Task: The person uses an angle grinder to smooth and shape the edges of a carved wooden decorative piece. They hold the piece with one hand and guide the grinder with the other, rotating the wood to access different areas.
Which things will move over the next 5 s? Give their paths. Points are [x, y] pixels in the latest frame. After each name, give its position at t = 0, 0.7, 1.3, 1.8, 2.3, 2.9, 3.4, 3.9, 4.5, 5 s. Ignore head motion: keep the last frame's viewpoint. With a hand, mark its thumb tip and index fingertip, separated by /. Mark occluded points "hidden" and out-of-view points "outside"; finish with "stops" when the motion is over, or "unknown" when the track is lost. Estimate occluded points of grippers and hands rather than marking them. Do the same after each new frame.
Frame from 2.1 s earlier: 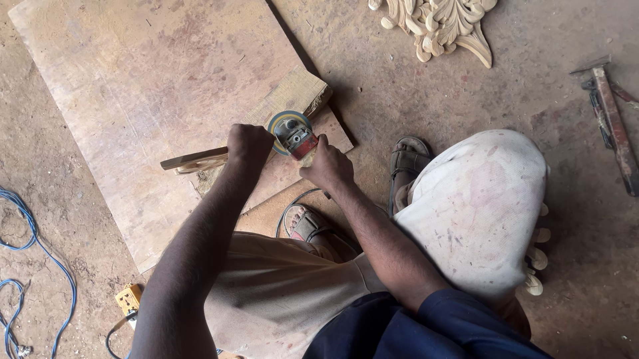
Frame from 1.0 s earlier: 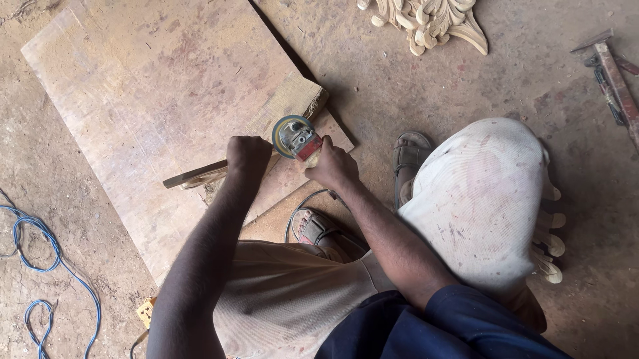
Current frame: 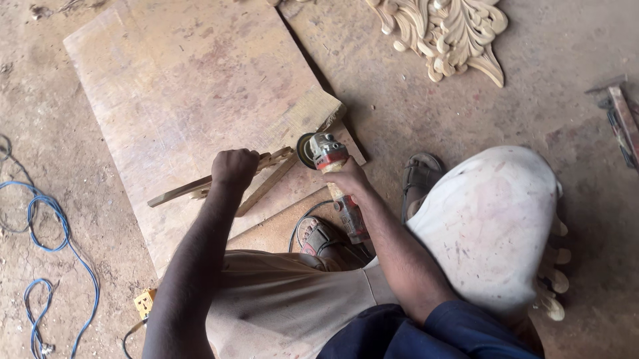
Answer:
red and grey angle grinder: [335, 182] [326, 182] [329, 181] [325, 178] [325, 177] [330, 172] [344, 148] [360, 141] [344, 133] [319, 127]
carved wooden leaf ornament: [224, 179] [222, 186] [226, 186] [226, 189] [229, 189] [233, 186] [255, 169] [260, 167] [217, 116] [207, 103]
left hand: [247, 163]/[248, 165] [240, 170]/[241, 170] [239, 171]/[241, 171] [241, 171]/[244, 170] [246, 174]/[246, 171] [243, 175]/[245, 173] [286, 167]/[275, 153] [265, 140]/[232, 127] [214, 109]/[187, 108] [220, 105]/[198, 106]
right hand: [323, 179]/[329, 165] [311, 185]/[315, 168] [313, 179]/[315, 168] [309, 177]/[313, 168] [310, 176]/[313, 168] [314, 171]/[320, 163] [334, 136]/[340, 125] [351, 128]/[357, 122] [334, 123]/[338, 111] [303, 134]/[316, 96]

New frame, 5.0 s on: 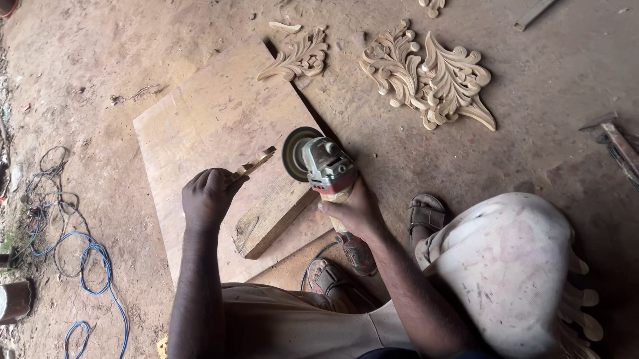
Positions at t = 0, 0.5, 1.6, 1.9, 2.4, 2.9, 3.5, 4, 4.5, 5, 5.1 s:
red and grey angle grinder: [336, 197] [332, 203] [336, 196] [335, 199] [336, 206] [334, 211] [338, 199] [337, 200] [345, 200] [338, 201] [338, 201]
carved wooden leaf ornament: [235, 177] [247, 172] [260, 175] [261, 174] [252, 177] [242, 181] [263, 180] [270, 184] [259, 185] [265, 183] [267, 183]
left hand: [246, 177]/[227, 179] [255, 176]/[238, 180] [269, 179]/[250, 185] [267, 179]/[250, 183] [252, 181]/[234, 190] [248, 185]/[225, 187] [270, 186]/[252, 184] [275, 189]/[258, 190] [261, 190]/[242, 190] [269, 189]/[252, 188] [270, 189]/[253, 189]
right hand: [321, 205]/[334, 168] [317, 212]/[328, 179] [323, 209]/[342, 179] [322, 212]/[342, 182] [322, 213]/[327, 183] [322, 217]/[321, 188] [326, 210]/[345, 182] [325, 212]/[345, 186] [333, 210]/[353, 181] [325, 215]/[348, 186] [325, 216]/[348, 186]

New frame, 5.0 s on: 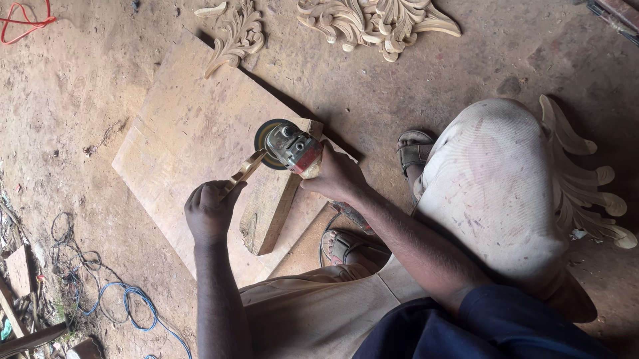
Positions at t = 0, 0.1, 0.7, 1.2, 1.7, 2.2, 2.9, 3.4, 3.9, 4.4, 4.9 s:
red and grey angle grinder: [313, 168] [313, 168] [315, 168] [321, 170] [333, 156] [317, 172] [307, 170] [314, 173] [317, 169] [321, 162] [339, 134]
carved wooden leaf ornament: [235, 181] [237, 180] [241, 182] [235, 185] [222, 181] [217, 189] [209, 176] [207, 176] [197, 190] [219, 167] [248, 185]
left hand: [242, 184]/[224, 191] [243, 184]/[225, 191] [248, 186]/[228, 191] [241, 189]/[221, 200] [213, 187]/[193, 191] [200, 179]/[193, 181] [213, 175]/[201, 197] [202, 185]/[194, 203] [175, 190]/[168, 208] [220, 174]/[212, 189] [295, 214]/[290, 195]
right hand: [305, 187]/[318, 148] [306, 187]/[318, 149] [310, 185]/[321, 148] [310, 182]/[311, 150] [318, 158]/[314, 143] [302, 179]/[299, 161] [294, 184]/[294, 149] [300, 184]/[292, 158] [305, 177]/[298, 154] [308, 169]/[299, 148] [326, 128]/[330, 112]

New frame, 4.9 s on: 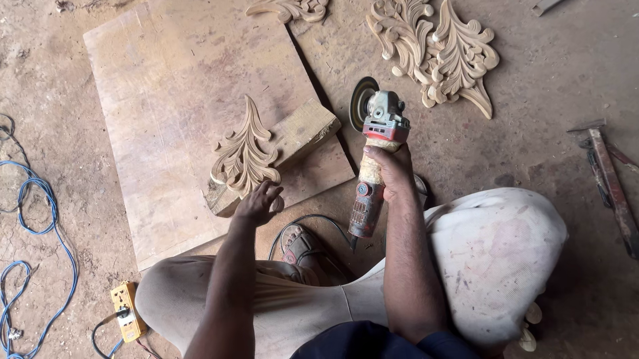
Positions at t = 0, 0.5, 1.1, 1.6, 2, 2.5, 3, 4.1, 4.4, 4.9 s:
red and grey angle grinder: [374, 162] [380, 159] [357, 153] [333, 162] [343, 161] [345, 161] [369, 148] [379, 149] stops
carved wooden leaf ornament: [246, 155] [247, 162] [234, 90] [197, 84] [216, 89] [228, 88] [225, 105] [215, 101] [217, 109] [241, 126]
left hand: [276, 205]/[280, 186] [260, 119]/[236, 105] [215, 55]/[198, 41] [187, 62]/[162, 59] [203, 54]/[176, 59] [236, 59]/[212, 62] [125, 68]/[140, 77] [114, 76]/[130, 85] [123, 85]/[149, 85] [197, 86]/[183, 87]
right hand: [368, 151]/[375, 138] [373, 153]/[379, 141] [348, 145]/[354, 131] [316, 160]/[320, 134] [329, 159]/[331, 137] [328, 160]/[335, 133] [355, 146]/[360, 126] [364, 142]/[375, 118] [365, 144]/[373, 123] [362, 144]/[370, 124]

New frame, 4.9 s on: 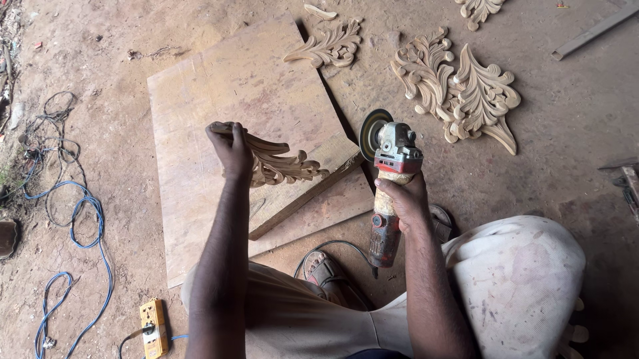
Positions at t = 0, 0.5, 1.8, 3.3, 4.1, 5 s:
red and grey angle grinder: [390, 189] [393, 187] [401, 184] [384, 205] [403, 187] [403, 189]
carved wooden leaf ornament: [270, 160] [275, 167] [273, 142] [325, 136] [256, 135] [266, 162]
left hand: [237, 124]/[225, 124] [252, 126]/[242, 110] [204, 129]/[205, 141] [282, 97]/[279, 99] [220, 116]/[208, 116] [191, 151]/[175, 164]
right hand: [378, 183]/[386, 165] [383, 179]/[398, 159] [392, 173]/[409, 153] [370, 198]/[380, 186] [403, 171]/[399, 168] [415, 176]/[397, 167]

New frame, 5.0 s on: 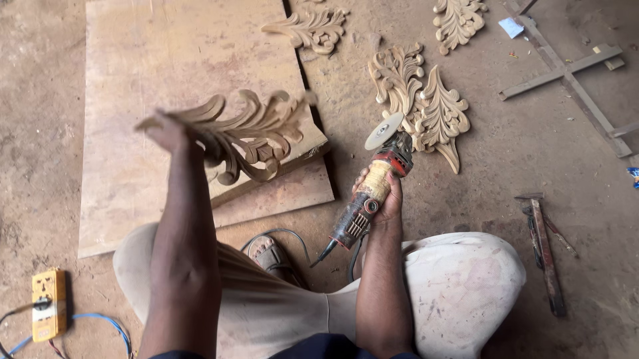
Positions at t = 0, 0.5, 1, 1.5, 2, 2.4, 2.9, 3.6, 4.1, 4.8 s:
red and grey angle grinder: [376, 183] [391, 176] [399, 181] [389, 179] [371, 191] [337, 201] [323, 202] [318, 201] [333, 197] [310, 189]
carved wooden leaf ornament: [238, 135] [221, 131] [261, 153] [259, 171] [259, 155] [254, 160] [249, 170] [247, 168] [240, 155] [235, 156]
left hand: [156, 106]/[132, 116] [195, 138]/[210, 124] [184, 162]/[181, 173] [290, 211]/[282, 175] [250, 160]/[256, 152] [242, 159]/[249, 157] [249, 163]/[253, 167] [248, 165]/[253, 167] [232, 155]/[236, 155] [240, 157]/[248, 156]
right hand: [391, 173]/[373, 163] [411, 170]/[387, 159] [420, 172]/[397, 161] [416, 170]/[387, 160] [374, 180]/[371, 176] [328, 192]/[333, 185] [315, 200]/[336, 190] [310, 205]/[329, 195] [325, 198]/[343, 190] [302, 194]/[321, 184]

